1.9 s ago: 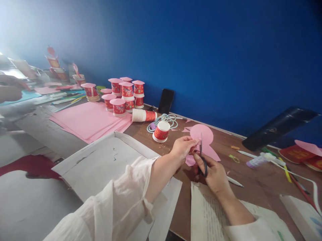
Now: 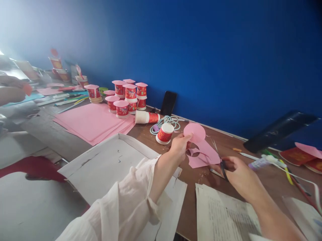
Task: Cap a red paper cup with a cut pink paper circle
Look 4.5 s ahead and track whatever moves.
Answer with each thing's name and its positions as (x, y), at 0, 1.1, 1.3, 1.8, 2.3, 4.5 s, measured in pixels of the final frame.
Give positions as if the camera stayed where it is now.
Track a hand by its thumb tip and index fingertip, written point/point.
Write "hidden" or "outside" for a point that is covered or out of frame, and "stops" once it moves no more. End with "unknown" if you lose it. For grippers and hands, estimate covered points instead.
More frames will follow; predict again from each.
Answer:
pink paper circle: (194, 133) (196, 132) (197, 133) (208, 143) (205, 158) (205, 159)
black-handled scissors: (221, 164) (237, 157) stops
pink paper offcut sheet: (206, 153) (208, 149) (210, 145) (214, 137) stops
purple and white glue stick: (259, 164) (259, 164) (259, 164) (259, 164) (259, 164) (266, 163)
left hand: (194, 133)/(191, 136) (195, 132)/(190, 136) (196, 135)/(193, 137) (203, 147)/(202, 143) (197, 152)/(201, 145) (204, 156)/(199, 162)
right hand: (213, 168)/(218, 161) (200, 165)/(196, 161) unknown

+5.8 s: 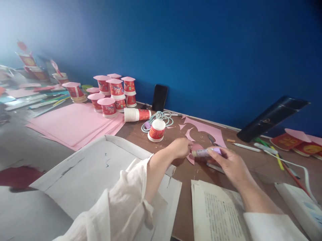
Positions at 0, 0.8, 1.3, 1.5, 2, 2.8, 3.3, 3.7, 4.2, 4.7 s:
pink paper circle: (195, 153) (196, 152) (195, 152) (196, 152) (196, 152) (194, 152) (195, 152) (195, 152) (206, 142) (210, 141)
purple and white glue stick: (207, 153) (205, 157) (214, 153) (208, 154) (206, 158) (269, 148) (249, 149) (251, 149) (253, 150) (253, 150)
left hand: (191, 147)/(191, 152) (189, 148)/(190, 153) (188, 148)/(189, 153) (188, 148)/(191, 153) (188, 147)/(189, 153) (192, 146)/(191, 153) (192, 147)/(190, 154) (192, 147)/(191, 154) (200, 145)/(209, 142) (199, 140)/(192, 131)
right hand: (208, 149)/(207, 151) (205, 154)/(205, 155) (215, 150)/(213, 150) (209, 151)/(209, 151) (204, 156)/(205, 156) (261, 149)/(260, 146) (241, 152)/(244, 152) (242, 152)/(256, 150) (219, 140)/(207, 152) (215, 146)/(217, 153)

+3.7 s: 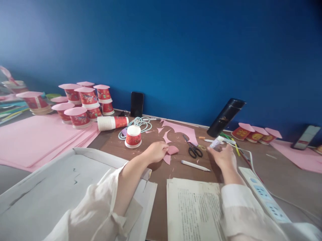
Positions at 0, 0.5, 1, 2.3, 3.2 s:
pink paper circle: (171, 152) (177, 141) (180, 141) (181, 153) (180, 156)
left hand: (168, 147)/(167, 155) (172, 145)/(180, 141) (171, 141)/(167, 133) (171, 155)/(169, 159) (172, 161)/(169, 162)
right hand: (210, 146)/(220, 143) (187, 138)/(180, 150) (184, 144)/(187, 150) (181, 156)/(184, 159) (181, 157)/(185, 163)

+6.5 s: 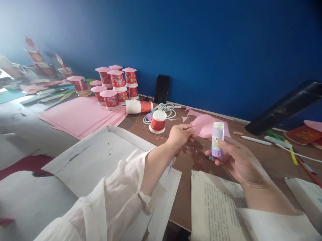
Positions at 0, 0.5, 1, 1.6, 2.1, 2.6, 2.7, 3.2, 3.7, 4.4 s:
pink paper circle: (202, 126) (196, 129) (202, 129) (202, 130) (200, 129) (199, 126) (200, 126) (199, 127) stops
purple and white glue stick: (217, 140) (218, 139) (218, 138) (215, 138) (214, 139) (219, 136) (216, 136) (213, 138) stops
left hand: (195, 128)/(198, 129) (196, 131)/(198, 134) (195, 131)/(196, 133) (196, 132)/(196, 135) (194, 131)/(192, 133) (193, 128)/(192, 130) stops

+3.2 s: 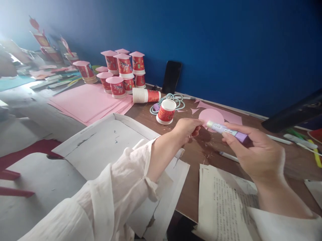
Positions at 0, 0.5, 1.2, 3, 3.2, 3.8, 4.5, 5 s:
pink paper circle: (211, 119) (212, 119) (209, 117) (210, 118) (210, 119) (212, 120) (218, 117) (224, 123)
purple and white glue stick: (227, 132) (226, 131) (229, 131) outside (315, 142) (285, 142) stops
left hand: (204, 122)/(201, 124) (205, 122)/(205, 125) (201, 120)/(203, 123) (201, 120)/(202, 122) (202, 121)/(203, 123) (206, 122)/(204, 124) (212, 120)/(208, 123) (218, 124)/(211, 128)
right hand: (226, 133)/(228, 124) (226, 132)/(228, 123) (227, 133)/(231, 122) outside/(312, 134) unknown

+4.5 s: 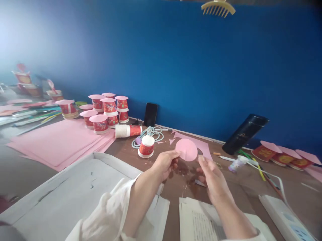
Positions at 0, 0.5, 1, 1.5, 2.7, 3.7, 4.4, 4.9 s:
pink paper circle: (186, 150) (191, 155) (192, 155) (191, 154) (191, 156) (193, 160) (190, 155) (195, 154)
left hand: (182, 153)/(180, 155) (187, 156)/(183, 160) (187, 156)/(184, 160) (186, 157)/(184, 159) (187, 160)/(183, 163) (191, 165)/(185, 168) (188, 160)/(183, 163) (186, 165)/(188, 161)
right hand: (200, 158)/(198, 157) (193, 160)/(195, 165) (191, 161)/(192, 163) stops

